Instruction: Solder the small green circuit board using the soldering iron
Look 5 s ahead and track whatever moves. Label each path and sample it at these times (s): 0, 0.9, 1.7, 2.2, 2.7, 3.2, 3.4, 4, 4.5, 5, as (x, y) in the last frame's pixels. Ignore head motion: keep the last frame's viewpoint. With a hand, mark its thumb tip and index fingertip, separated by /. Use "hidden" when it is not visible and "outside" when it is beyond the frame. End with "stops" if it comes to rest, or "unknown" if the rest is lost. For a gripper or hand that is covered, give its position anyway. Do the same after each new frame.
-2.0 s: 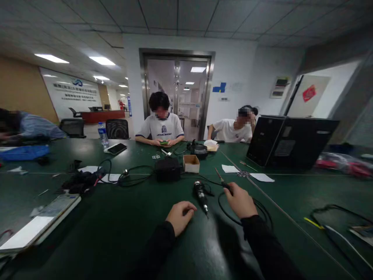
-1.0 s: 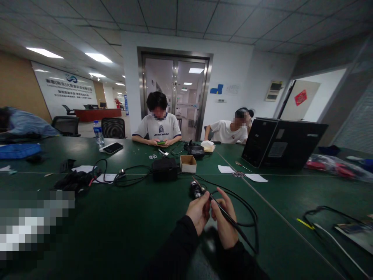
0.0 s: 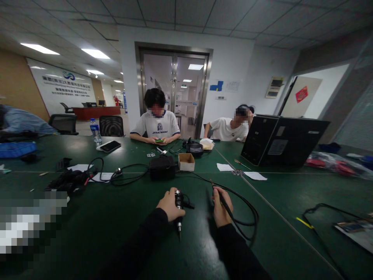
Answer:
black corded soldering iron: (222, 200) (197, 203) (191, 215) (189, 216) stops
black and silver electric screwdriver: (179, 210) (168, 226) stops
left hand: (184, 213)/(179, 193) (165, 198)/(169, 200) (167, 200)/(168, 196) stops
right hand: (216, 191)/(213, 188) (191, 201)/(191, 196) (184, 214)/(181, 210) (184, 215)/(181, 212) (184, 214)/(181, 212) stops

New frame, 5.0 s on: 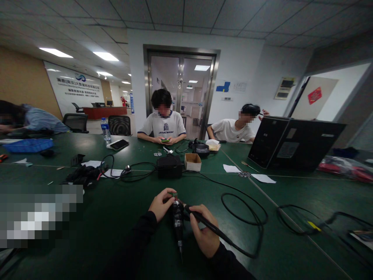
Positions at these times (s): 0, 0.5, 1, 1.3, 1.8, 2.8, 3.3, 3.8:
black corded soldering iron: (198, 215) (200, 215) (200, 215) (204, 209) (210, 208) stops
black and silver electric screwdriver: (178, 222) (178, 222) (178, 222) (178, 222) (181, 222) hidden hidden (115, 237)
left hand: (176, 198)/(176, 194) (175, 198)/(176, 194) (175, 198)/(175, 194) (172, 198)/(174, 196) (183, 223)/(179, 199) unknown
right hand: (192, 214)/(190, 212) (195, 214)/(192, 211) (195, 213)/(192, 211) (199, 207)/(196, 204) (202, 203)/(202, 203) stops

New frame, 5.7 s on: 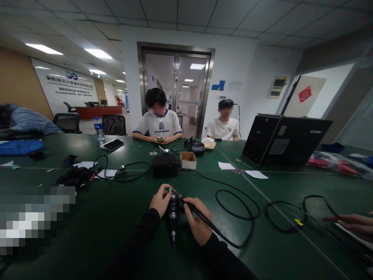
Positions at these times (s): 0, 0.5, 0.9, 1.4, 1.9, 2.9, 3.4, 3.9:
black corded soldering iron: (193, 208) (192, 209) (192, 209) (191, 210) (192, 209) (194, 210) (193, 210) (200, 206)
right hand: (187, 205)/(183, 202) (186, 207)/(183, 204) (186, 207)/(182, 204) (186, 208)/(182, 206) (187, 207)/(183, 204) (187, 208)/(184, 206) (188, 208)/(184, 206) (192, 199)/(192, 197)

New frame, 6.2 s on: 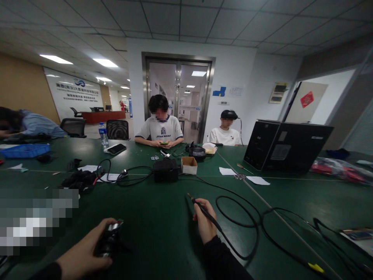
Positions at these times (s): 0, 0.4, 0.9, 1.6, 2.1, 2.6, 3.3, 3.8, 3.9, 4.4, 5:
black corded soldering iron: (202, 208) (202, 208) (202, 208) (196, 208) (189, 212) stops
black and silver electric screwdriver: (108, 245) (159, 218) (169, 214) stops
left hand: (116, 253)/(121, 220) (164, 224)/(163, 202) (173, 201)/(168, 193) (166, 195)/(169, 193) (168, 197)/(169, 193) stops
right hand: (196, 203)/(196, 202) (196, 203)/(196, 201) (196, 203)/(196, 201) (190, 205)/(188, 201) (183, 210)/(180, 206) stops

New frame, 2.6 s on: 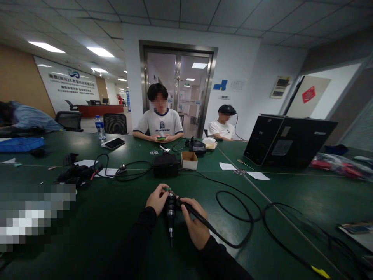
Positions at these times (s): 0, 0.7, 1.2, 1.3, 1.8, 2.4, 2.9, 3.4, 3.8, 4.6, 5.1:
black corded soldering iron: (190, 208) (190, 209) (190, 209) (190, 209) (190, 210) (190, 210) (191, 209) (191, 209) (190, 210) (191, 210) (199, 205)
right hand: (184, 206)/(180, 202) (183, 207)/(180, 202) (185, 206)/(181, 202) (185, 206)/(181, 202) (184, 207)/(181, 203) (185, 207)/(181, 203) (185, 207)/(182, 204) (185, 206)/(182, 202) (184, 207)/(181, 204) (185, 207)/(182, 204) (192, 201)/(190, 198)

